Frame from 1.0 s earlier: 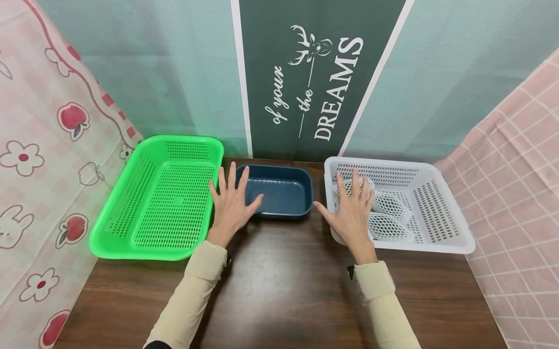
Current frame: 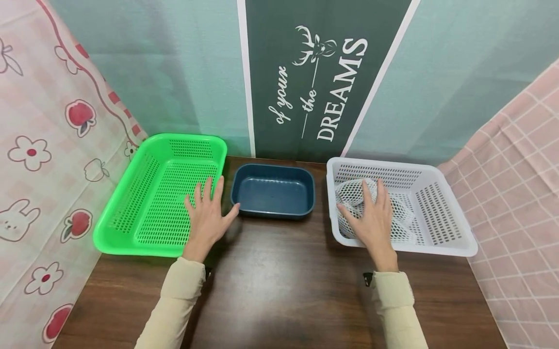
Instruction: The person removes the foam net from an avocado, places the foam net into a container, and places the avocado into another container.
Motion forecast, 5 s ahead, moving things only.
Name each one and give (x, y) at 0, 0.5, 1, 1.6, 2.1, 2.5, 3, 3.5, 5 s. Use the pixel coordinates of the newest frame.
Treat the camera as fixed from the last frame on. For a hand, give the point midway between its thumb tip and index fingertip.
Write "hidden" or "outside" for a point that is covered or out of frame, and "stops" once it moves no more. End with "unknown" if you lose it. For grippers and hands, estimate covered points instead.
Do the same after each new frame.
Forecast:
white foam net: (347, 223) (347, 223) (347, 223) (347, 223) (349, 215) (348, 216) (348, 213) (350, 209) (351, 204)
left hand: (233, 192) (223, 201) (225, 208) stops
right hand: (360, 194) (362, 198) (359, 202) (353, 211) (352, 217) (352, 218) (354, 215) (357, 210) (361, 208)

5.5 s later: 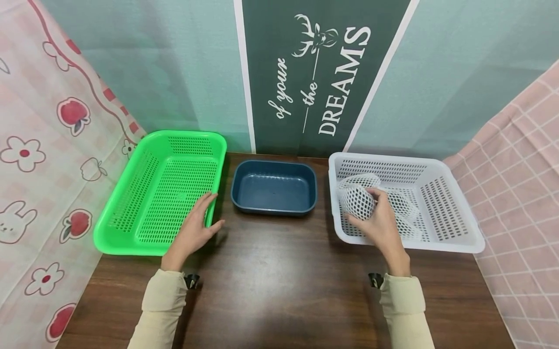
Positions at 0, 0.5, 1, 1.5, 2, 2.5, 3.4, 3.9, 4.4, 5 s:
white foam net: (357, 202) (342, 207) (320, 221) (306, 234) (302, 246) (296, 255) (293, 255) (297, 253) (299, 255) (301, 257)
dark green avocado: (358, 203) (345, 208) (323, 222) (309, 235) (304, 247) (298, 255) (295, 256) stops
right hand: (367, 204) (352, 210) (327, 224) (313, 238) (308, 250) (303, 259) (301, 261) (301, 259) (306, 259) (309, 260)

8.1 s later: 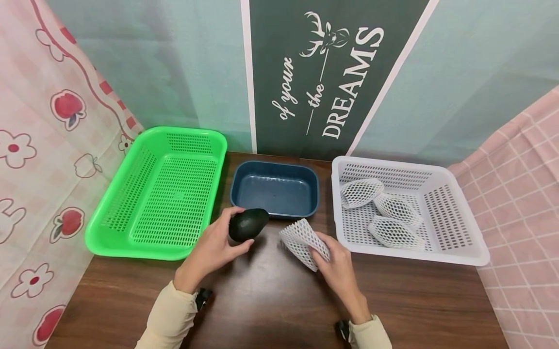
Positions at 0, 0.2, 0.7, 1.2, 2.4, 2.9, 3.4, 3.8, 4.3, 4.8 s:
white foam net: (304, 242) (303, 236) (302, 208) (303, 191) stops
dark green avocado: (248, 224) (241, 219) (210, 210) (191, 209) (192, 213) (194, 218) (193, 216) (194, 217) (195, 223) (195, 223)
left hand: (252, 227) (245, 220) (214, 213) (194, 211) (194, 215) (196, 220) (196, 212) (202, 212) (210, 220) (213, 223)
right hand: (319, 244) (318, 237) (318, 212) (317, 194) (316, 190) (312, 192) (315, 195) (323, 196) (362, 203) (395, 212)

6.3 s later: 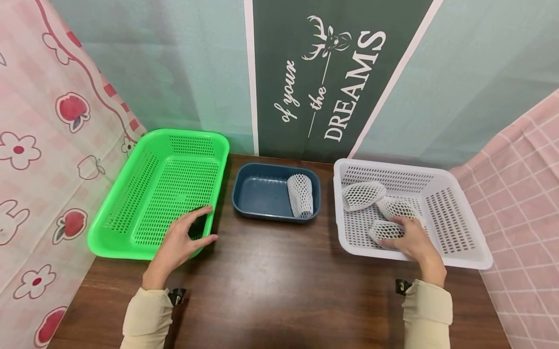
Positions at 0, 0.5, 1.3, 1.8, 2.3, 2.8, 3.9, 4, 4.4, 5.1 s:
white foam net: (386, 232) (386, 232) (383, 226) (386, 218) (377, 219) (369, 227) (332, 239) (326, 240) (308, 249) (290, 257)
dark green avocado: (388, 232) (387, 232) (386, 226) (389, 220) (380, 220) (370, 227) (334, 240) (328, 242) (310, 250) (292, 257)
left hand: (215, 225) (216, 225) (216, 225) (216, 225) (218, 228) (224, 229) (234, 229) (236, 229) (244, 233) (262, 244)
right hand: (393, 232) (395, 235) (393, 229) (397, 220) (384, 221) (372, 225) (334, 240) (328, 243) (310, 253) (293, 260)

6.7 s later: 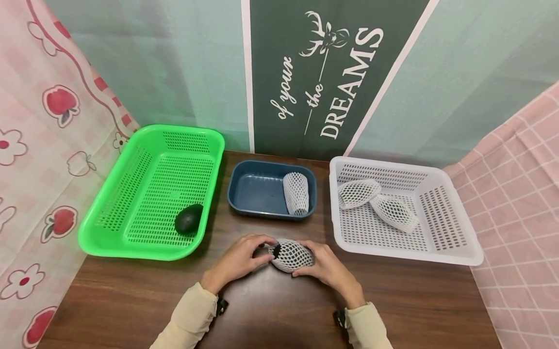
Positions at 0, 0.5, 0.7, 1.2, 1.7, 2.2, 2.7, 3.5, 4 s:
white foam net: (293, 255) (292, 256) (291, 257) (291, 258) (290, 259) (289, 260) (290, 259) (295, 246) (291, 238)
dark green avocado: (289, 254) (287, 256) (284, 256) (279, 257) (276, 258) (273, 259) (272, 259) (259, 246) (242, 232)
left hand: (280, 252) (280, 255) (282, 258) (283, 259) (285, 261) (283, 262) (283, 261) (267, 249) (248, 234)
right hand: (298, 260) (298, 262) (298, 262) (298, 264) (298, 267) (301, 268) (305, 266) (308, 256) (310, 248)

